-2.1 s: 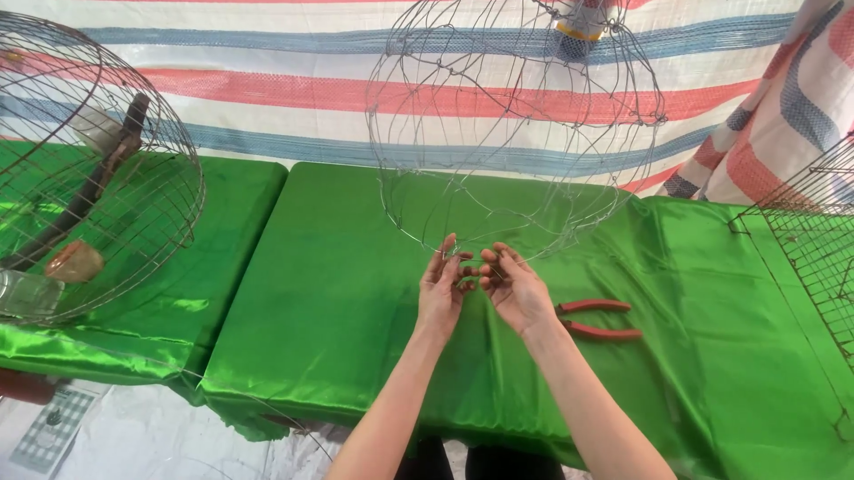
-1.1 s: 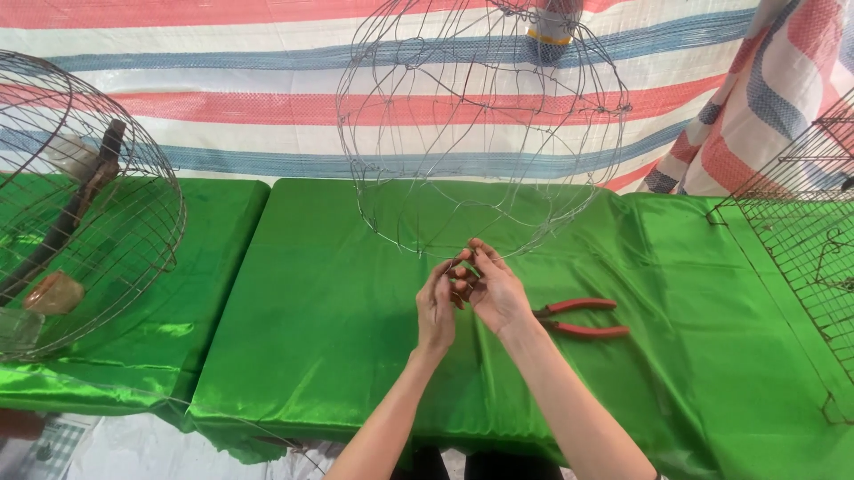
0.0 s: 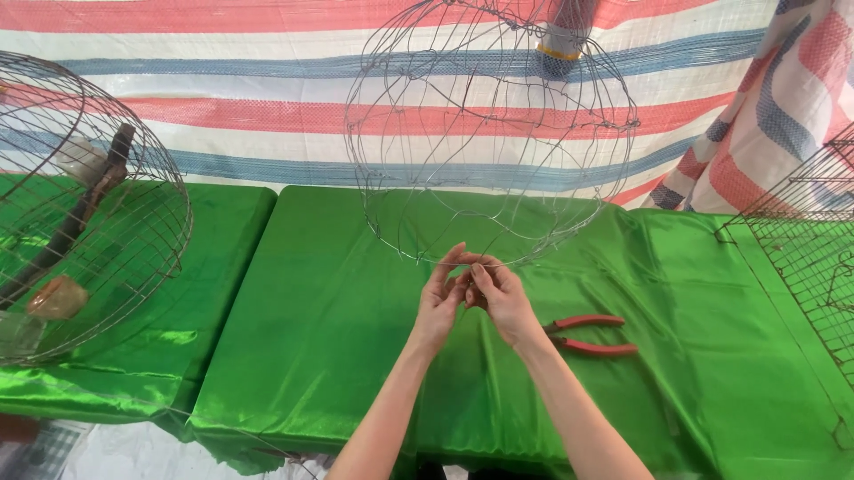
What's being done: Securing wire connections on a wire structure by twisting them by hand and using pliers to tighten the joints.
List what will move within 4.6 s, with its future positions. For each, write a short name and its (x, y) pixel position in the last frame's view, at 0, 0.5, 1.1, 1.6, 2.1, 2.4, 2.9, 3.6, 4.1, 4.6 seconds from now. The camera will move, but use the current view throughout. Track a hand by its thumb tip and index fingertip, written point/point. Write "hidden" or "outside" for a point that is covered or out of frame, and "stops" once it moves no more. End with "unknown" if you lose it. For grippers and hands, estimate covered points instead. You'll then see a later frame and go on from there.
silver wire lantern-shaped frame: (491, 123) (493, 120) (491, 115) (500, 107) (461, 108) (442, 104) (449, 104) (463, 115) (470, 125) (489, 129)
left hand: (467, 286)/(463, 247) (445, 270)/(448, 258) (520, 234)/(520, 231) (530, 240)/(508, 240) (491, 274)/(480, 271) (484, 284)/(475, 284) (483, 288)/(475, 291) (489, 298)/(476, 295) (493, 297)/(481, 294) (491, 289)/(496, 283)
right hand: (474, 266)/(462, 259) (474, 265)/(465, 263) (470, 273)/(464, 274) (462, 271)/(460, 280) (461, 291)/(463, 299) (464, 289)/(464, 293) (460, 290)/(464, 305) (461, 299)/(454, 303) (464, 301)/(452, 301) (456, 294)/(460, 310)

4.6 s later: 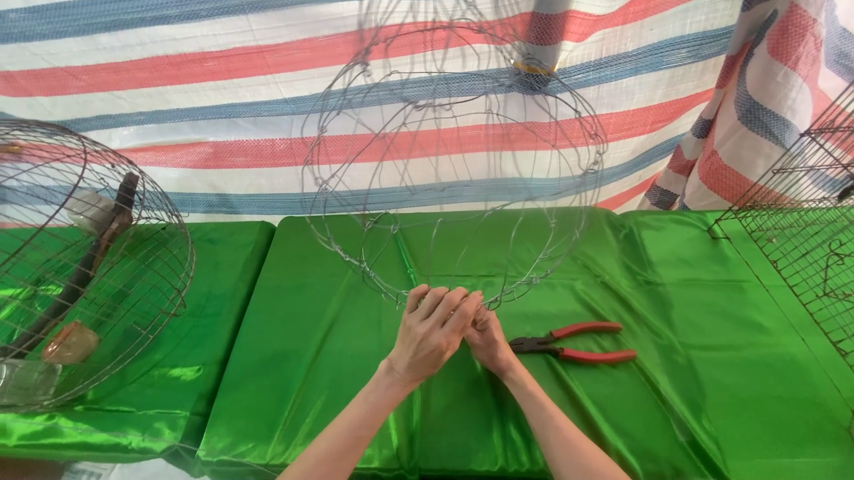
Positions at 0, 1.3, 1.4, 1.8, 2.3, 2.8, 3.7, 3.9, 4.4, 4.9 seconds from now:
silver wire lantern-shaped frame: (454, 153) (466, 138) stops
left hand: (469, 306)/(474, 301) (417, 272)/(431, 279) (420, 272)/(435, 279) (452, 284)/(438, 274) (452, 285)/(437, 276) (453, 282)/(438, 275) (452, 278)/(439, 273) (452, 279)/(440, 273) stops
right hand: (438, 314)/(443, 329) (447, 286)/(435, 274) (449, 284)/(435, 266) (452, 288)/(440, 263) (456, 297)/(441, 263) (534, 258)/(532, 224) (535, 246)/(520, 238) (543, 243)/(512, 225) (551, 240)/(515, 218) (495, 249)/(488, 210)

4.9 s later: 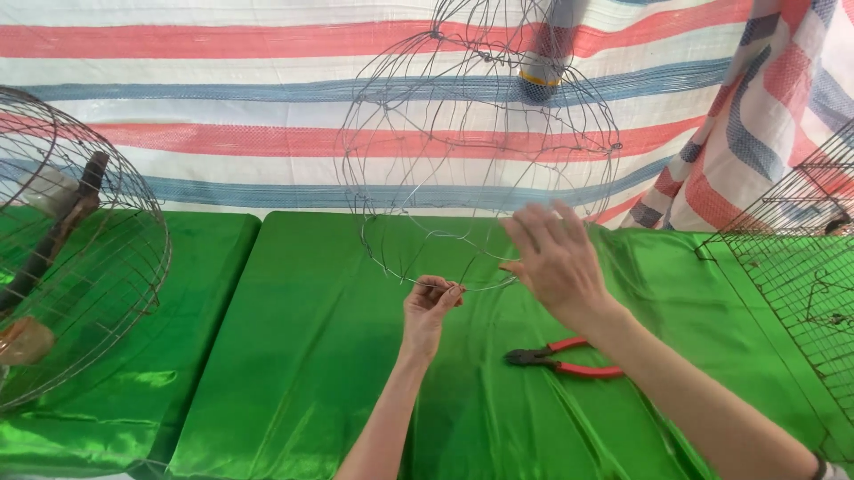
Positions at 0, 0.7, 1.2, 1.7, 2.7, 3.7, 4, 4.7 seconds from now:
silver wire lantern-shaped frame: (480, 147) (471, 148) (468, 141) (471, 143) (469, 147) stops
right hand: (505, 259)/(505, 219) (513, 247)/(492, 231) (497, 332)/(486, 320) (467, 289)/(458, 279) (529, 269)/(541, 236) (535, 289)/(531, 281) (521, 263)/(507, 258) (509, 272)/(497, 261)

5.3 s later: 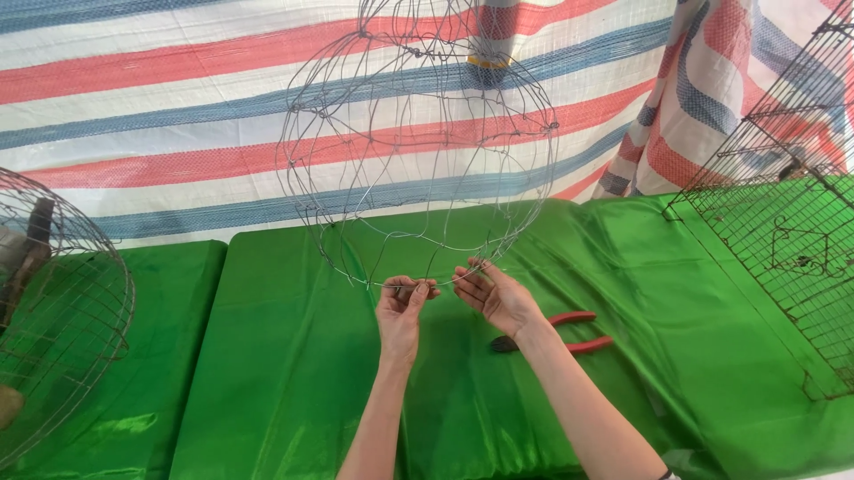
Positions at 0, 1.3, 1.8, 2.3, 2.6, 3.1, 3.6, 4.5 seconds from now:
left hand: (426, 285)/(412, 283) (424, 291)/(413, 289) (430, 299)/(418, 296) (434, 304)/(422, 299) (437, 306)/(424, 300) (439, 307)/(427, 301) (432, 299)/(419, 294) (430, 298)/(419, 276)
right hand: (482, 263)/(471, 257) (452, 258)/(441, 234) (466, 267)/(457, 245) (305, 242)/(291, 192) (324, 249)/(293, 206) (321, 216)/(290, 192) (484, 259)/(478, 251) (464, 281)/(453, 258)

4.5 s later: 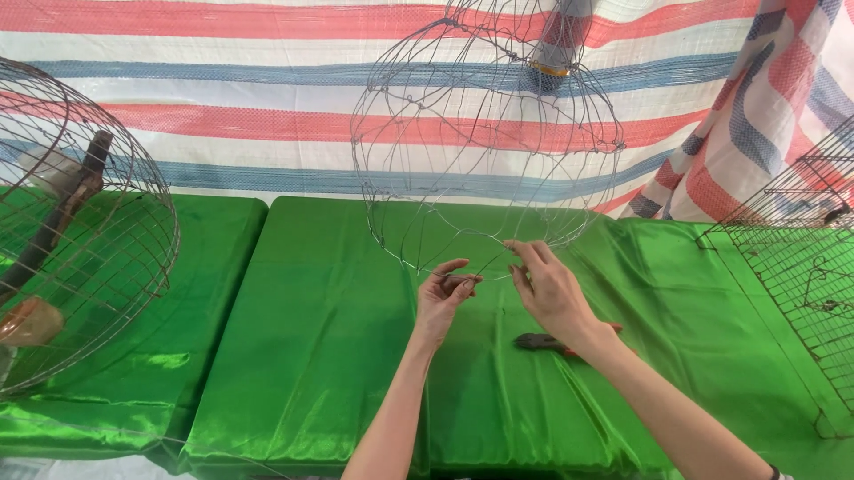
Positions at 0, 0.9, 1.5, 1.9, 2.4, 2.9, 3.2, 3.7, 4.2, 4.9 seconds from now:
left hand: (475, 283)/(466, 260) (477, 283)/(469, 265) (476, 285)/(467, 264) (477, 284)/(475, 277) (462, 275)/(475, 297) (454, 268)/(482, 296) (467, 269)/(485, 288) (471, 271)/(485, 265) (468, 273)/(468, 266) (467, 279)/(480, 257)
right hand: (517, 269)/(507, 247) (493, 295)/(491, 271) (479, 280)/(475, 275) (482, 274)/(479, 281) (481, 275)/(481, 282) (480, 275)/(482, 281) (484, 279)/(482, 283) (482, 279)/(482, 285) (481, 279)/(480, 283) (483, 272)/(484, 257)

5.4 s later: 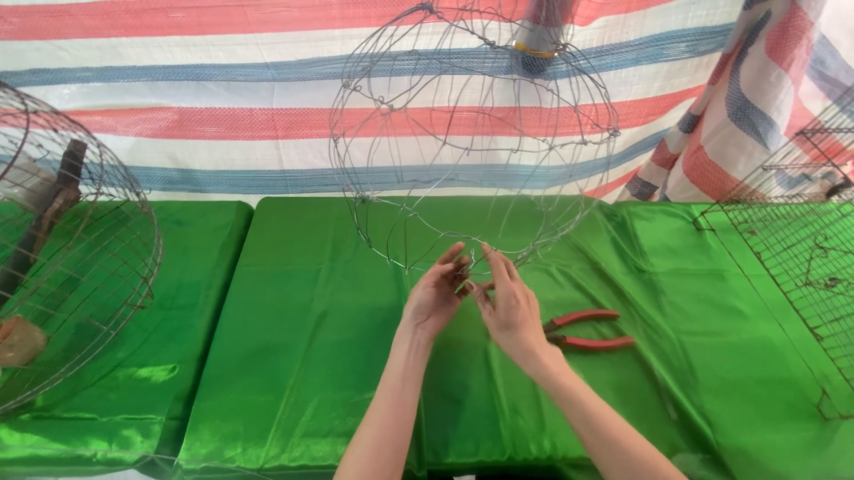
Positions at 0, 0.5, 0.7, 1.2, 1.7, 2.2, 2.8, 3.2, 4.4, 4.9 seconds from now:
silver wire lantern-shaped frame: (474, 129) (476, 126) (487, 119) (484, 124) (482, 127) (479, 135) (477, 116) (476, 112) (463, 180) (449, 180)
left hand: (454, 267)/(460, 245) (436, 264)/(446, 249) (436, 264)/(444, 250) (506, 257)/(509, 248) (504, 269)/(505, 249) (490, 273)/(497, 261) (358, 77)/(327, 72) (393, 96)/(366, 78) (303, 236)/(290, 217) (334, 243)/(293, 214)
right hand: (472, 284)/(480, 248) (671, 132)/(674, 123) (618, 92)/(613, 91) (587, 117)/(585, 107) (581, 131)/(577, 138) (565, 146)/(562, 154) (552, 139)/(600, 91) (575, 124)/(602, 69) (650, 178)/(635, 171) (582, 189)/(591, 160)

